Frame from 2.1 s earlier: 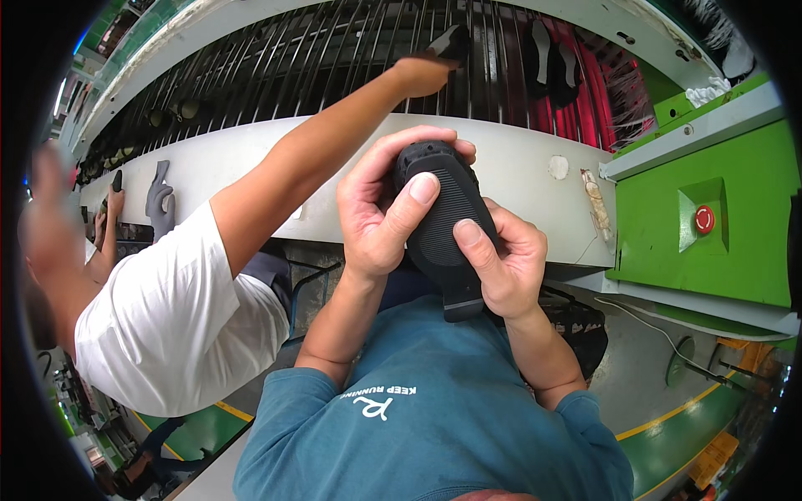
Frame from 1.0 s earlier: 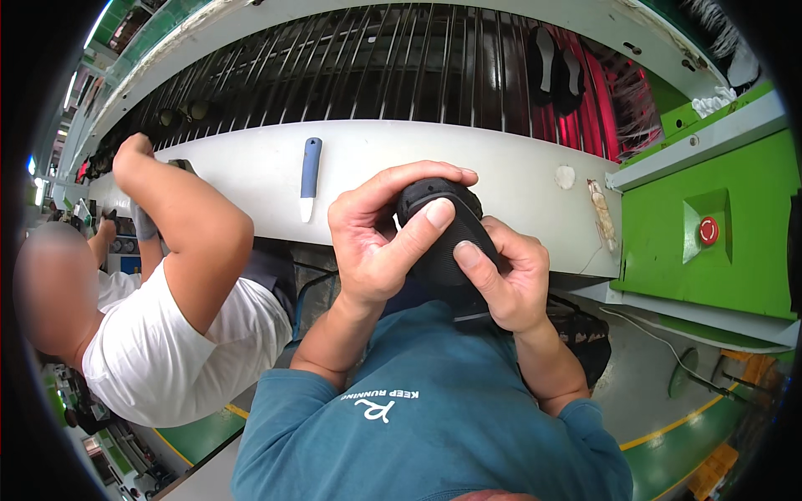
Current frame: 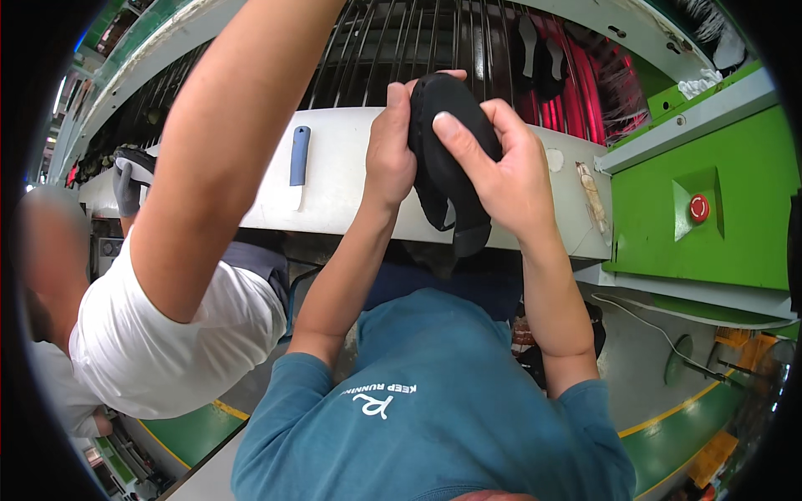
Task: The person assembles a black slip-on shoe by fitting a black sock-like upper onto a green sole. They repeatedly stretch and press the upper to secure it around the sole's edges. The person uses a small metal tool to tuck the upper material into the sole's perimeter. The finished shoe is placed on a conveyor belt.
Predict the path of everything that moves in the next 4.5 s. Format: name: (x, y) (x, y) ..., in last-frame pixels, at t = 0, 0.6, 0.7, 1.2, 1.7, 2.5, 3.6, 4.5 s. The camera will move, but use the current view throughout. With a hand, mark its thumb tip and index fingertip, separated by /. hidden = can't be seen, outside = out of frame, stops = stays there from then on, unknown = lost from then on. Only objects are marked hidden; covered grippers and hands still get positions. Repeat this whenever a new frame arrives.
black perforated shoe upper on green last: (430, 175) (442, 184) (441, 185) (437, 188) (371, 200) (385, 199) (433, 233) (399, 195)
black rubber shoe sole: (457, 157) (473, 148) (473, 148) (460, 163) (378, 233) (377, 232) (448, 262) (412, 215)
left hand: (383, 85)/(456, 80) (423, 80)/(465, 80) (429, 82)/(463, 80) (427, 134)/(443, 104) (322, 215)/(356, 176) (351, 216)/(347, 194) (454, 281)/(467, 233) (388, 201)/(405, 164)
right hand: (441, 124)/(457, 132) (456, 103)/(473, 117) (456, 106)/(474, 119) (437, 154)/(463, 150) (392, 224)/(416, 215) (384, 225)/(415, 221) (439, 291)/(432, 210) (424, 236)/(448, 177)

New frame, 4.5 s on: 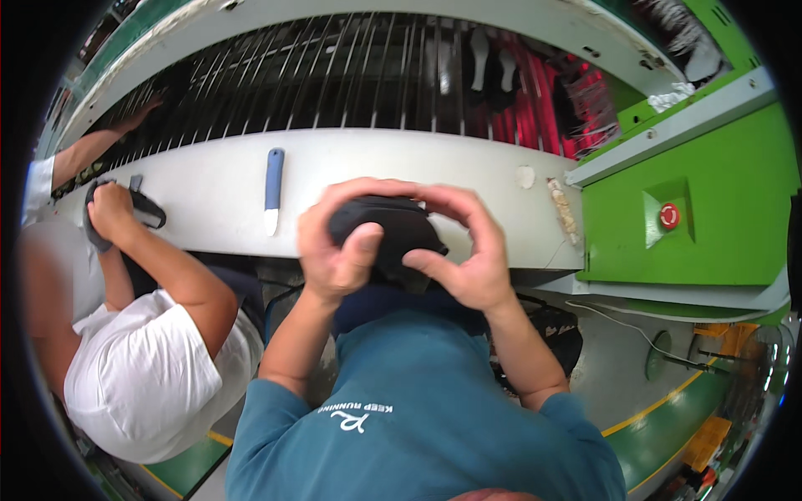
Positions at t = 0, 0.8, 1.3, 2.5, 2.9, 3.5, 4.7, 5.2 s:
black perforated shoe upper on green last: (382, 219) (379, 193) (409, 187) (385, 167) (390, 172) (385, 184) (383, 242) (397, 283)
black rubber shoe sole: (395, 238) (431, 194) (463, 229) (404, 166) (408, 165) (404, 184) (396, 276) (405, 313)
left hand: (375, 227)/(387, 188) (374, 170)/(344, 148) (437, 173)/(404, 119) (300, 117)/(366, 92) (356, 124)/(372, 96) (396, 149)/(368, 111) (379, 221)/(378, 174) (406, 280)/(402, 227)
right hand: (406, 257)/(427, 199) (399, 207)/(424, 174) (448, 214)/(469, 214) (376, 173)/(414, 127) (379, 176)/(415, 130) (379, 194)/(405, 147) (397, 229)/(403, 205) (415, 277)/(421, 255)

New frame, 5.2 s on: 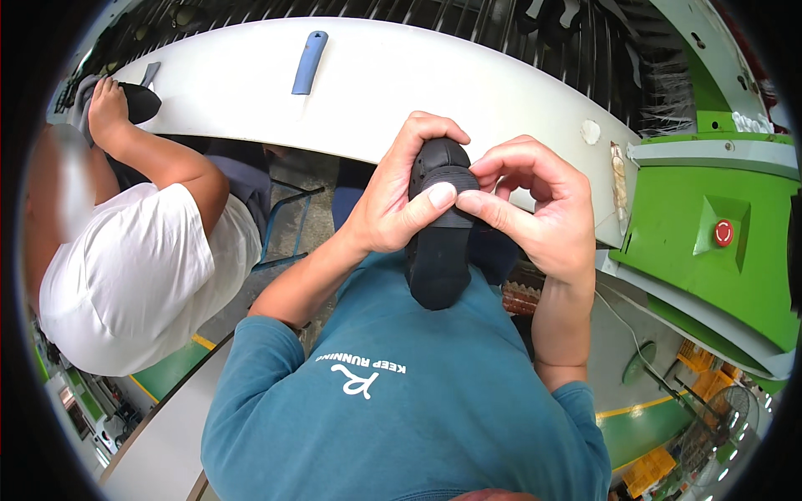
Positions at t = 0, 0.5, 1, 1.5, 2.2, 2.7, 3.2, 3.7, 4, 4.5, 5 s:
black perforated shoe upper on green last: (439, 200) (439, 210) (437, 211) (436, 197) (408, 130) (399, 150) (403, 142) (414, 135) (414, 128) (421, 122) (461, 110)
black rubber shoe sole: (440, 238) (439, 250) (440, 252) (441, 239) (405, 149) (403, 185) (404, 179) (415, 165) (418, 158) (423, 153) (472, 139)
left hand: (452, 199)/(458, 137) (452, 215)/(465, 162) (446, 225)/(454, 167) (435, 200)/(448, 141) (353, 132)/(345, 96) (367, 185)/(352, 142) (372, 168)/(355, 133) (408, 158)/(358, 120) (409, 153)/(358, 115) (403, 147)/(354, 114) (415, 153)/(385, 105)
right hand: (464, 198)/(478, 173) (455, 214)/(474, 187) (459, 227)/(471, 213) (449, 204)/(479, 155) (423, 172)/(448, 135) (392, 186)/(402, 178) (398, 175)/(408, 163) (441, 162)/(457, 149) (440, 148)/(458, 134) (457, 133)/(468, 98) (513, 122)/(510, 49)

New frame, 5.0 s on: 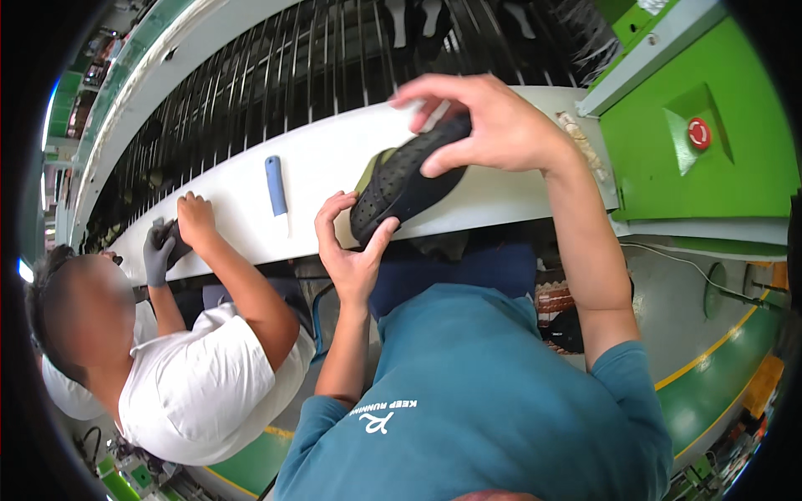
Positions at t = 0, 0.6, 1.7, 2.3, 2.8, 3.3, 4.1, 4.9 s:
black perforated shoe upper on green last: (399, 175) (410, 180) (422, 169) (432, 169) (434, 169) (391, 142) (391, 183) (374, 165)
black rubber shoe sole: (420, 194) (409, 202) (428, 192) (435, 195) (440, 194) (378, 158) (396, 210) (393, 185)
left hand: (390, 223)/(346, 198) (377, 211)/(358, 189) (417, 187)/(392, 178) (422, 192)/(398, 184) (423, 190)/(400, 183) (367, 168)/(371, 174) (384, 226)/(342, 162) (364, 188)/(340, 152)
right hand: (435, 168)/(398, 109) (423, 195)/(433, 169) (438, 184)/(451, 176) (458, 182)/(469, 171) (466, 176)/(475, 166) (404, 148)/(428, 105) (395, 207)/(391, 155) (378, 161)/(400, 132)

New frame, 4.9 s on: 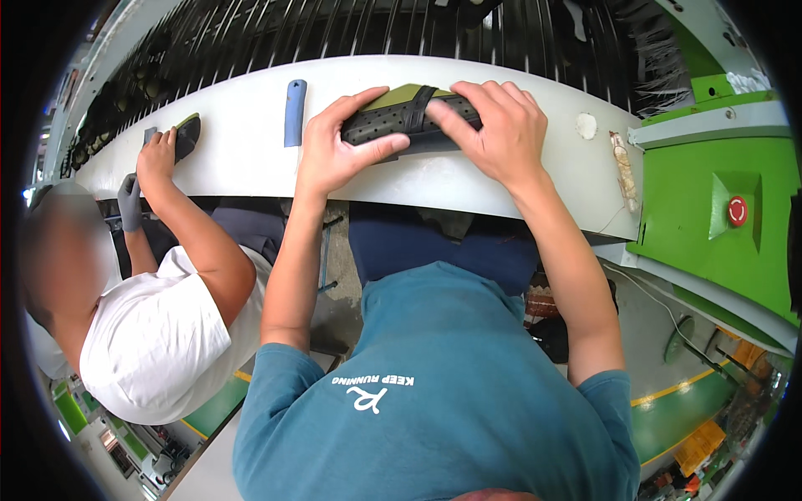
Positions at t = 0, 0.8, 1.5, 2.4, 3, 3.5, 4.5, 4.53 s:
black perforated shoe upper on green last: (407, 119) (439, 91) (428, 100) hidden hidden hidden hidden hidden
black rubber shoe sole: (420, 145) (439, 80) (429, 90) hidden hidden hidden hidden hidden
left hand: (401, 140)/(383, 93) (376, 16)/(390, 35) (365, 25)/(377, 42) unknown
right hand: (428, 116)/(459, 93) (522, 33)/(474, 78) (500, 62)/(476, 87) unknown

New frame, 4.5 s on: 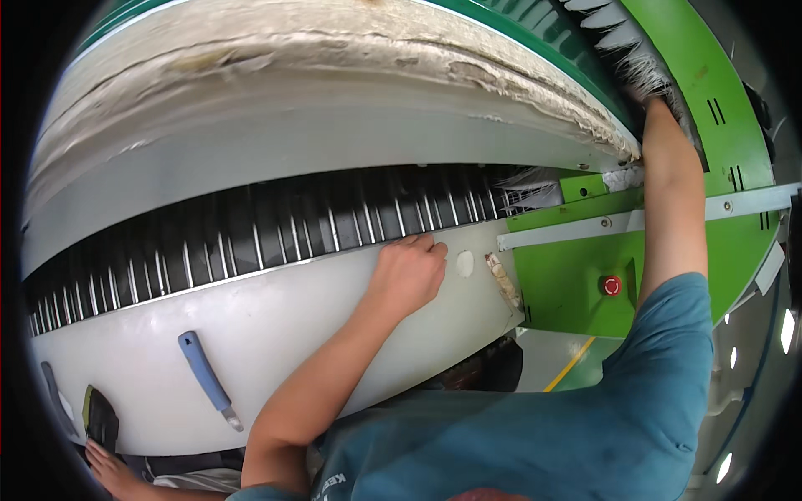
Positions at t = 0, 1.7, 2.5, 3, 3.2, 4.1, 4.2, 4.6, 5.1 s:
black perforated shoe upper on green last: hidden (364, 108) (441, 401) (441, 401) (441, 401) (338, 311) (342, 308) (416, 358) (477, 396)
black rubber shoe sole: hidden hidden (555, 218) (439, 375) (445, 390) (471, 343) (477, 341) (484, 329) (503, 313)
left hand: (440, 264)/(435, 260) (327, 73)/(315, 58) (412, 370)/(405, 350) (446, 422)/(468, 315) (464, 456)/(486, 347) (289, 247)/(272, 233) (297, 246)/(280, 238) (415, 292)/(373, 275) (511, 399)/(507, 389)

